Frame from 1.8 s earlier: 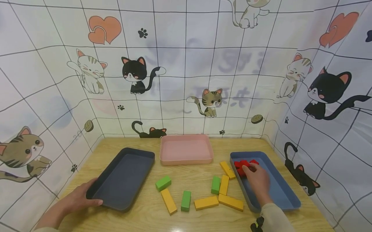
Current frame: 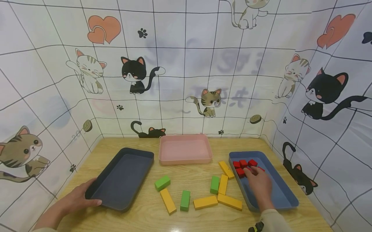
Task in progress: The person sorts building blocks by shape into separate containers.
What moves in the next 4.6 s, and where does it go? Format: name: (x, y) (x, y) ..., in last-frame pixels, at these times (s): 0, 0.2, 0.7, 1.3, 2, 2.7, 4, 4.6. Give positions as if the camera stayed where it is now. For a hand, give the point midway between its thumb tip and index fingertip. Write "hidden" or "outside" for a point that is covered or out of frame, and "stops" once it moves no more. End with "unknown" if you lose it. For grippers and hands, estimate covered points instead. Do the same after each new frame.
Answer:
left hand: (100, 190) (100, 190) (100, 190) (101, 186) (130, 168) (156, 156) stops
right hand: (250, 169) (245, 168) (237, 168) (233, 168) (224, 171) (220, 178) (213, 182) (212, 184)

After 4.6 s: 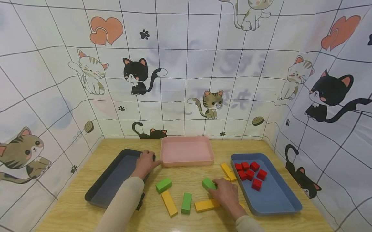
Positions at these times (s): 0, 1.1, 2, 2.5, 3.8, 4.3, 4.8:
green rectangular block: (210, 185) (207, 170) (204, 150) (201, 153) (202, 156) stops
right hand: (213, 186) (210, 170) (206, 150) (205, 149) (183, 162) (175, 174) (169, 180)

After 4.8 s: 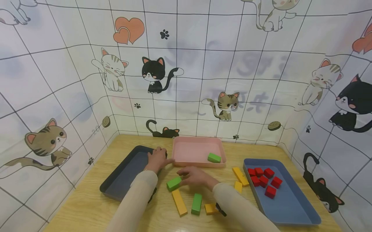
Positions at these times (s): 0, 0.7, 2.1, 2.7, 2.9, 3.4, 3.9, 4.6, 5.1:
green rectangular block: (174, 184) (175, 184) (183, 169) (196, 153) (198, 153) (199, 154) (199, 159) stops
right hand: (180, 179) (180, 183) (188, 168) (200, 154) (201, 154) (204, 153) (203, 154) (200, 164) (200, 172)

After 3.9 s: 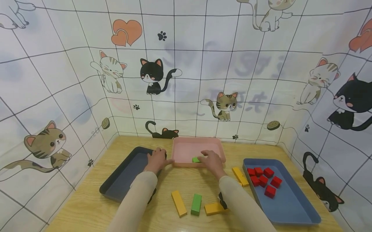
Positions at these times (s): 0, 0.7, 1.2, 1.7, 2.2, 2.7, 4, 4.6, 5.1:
green rectangular block: (196, 204) (196, 204) (196, 204) (196, 204) (196, 204) (194, 204) (192, 186) (192, 165) (192, 156)
right hand: (202, 155) (199, 164) (200, 173) (198, 190) (199, 198) (199, 199) (198, 185) (198, 166) (197, 157)

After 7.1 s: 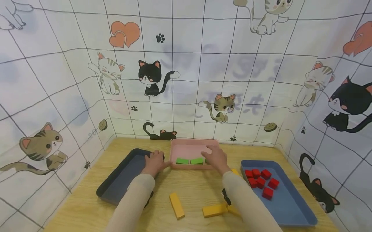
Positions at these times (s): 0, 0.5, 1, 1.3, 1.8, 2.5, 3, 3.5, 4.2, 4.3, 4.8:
long yellow block: (177, 206) (177, 206) (177, 206) (177, 206) (177, 206) (177, 206) (177, 206) (177, 206) (182, 204) (183, 203) (184, 198)
left hand: (170, 159) (169, 161) (170, 158) (175, 158) (183, 168) (181, 184) (179, 191) (176, 196) (180, 199) (180, 201) (179, 198)
right hand: (206, 149) (226, 152) (242, 158) (245, 161) (245, 165) stops

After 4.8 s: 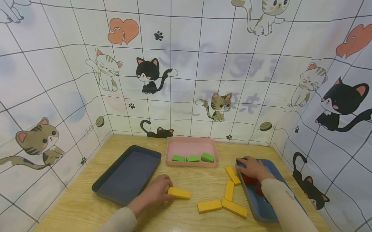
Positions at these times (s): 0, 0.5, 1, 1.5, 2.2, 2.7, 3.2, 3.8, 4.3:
long yellow block: (179, 193) (170, 174) (153, 155) (139, 152) (133, 162) stops
left hand: (175, 194) (167, 176) (150, 157) (136, 155) (128, 159) (137, 153) (154, 151) (170, 157) (185, 167)

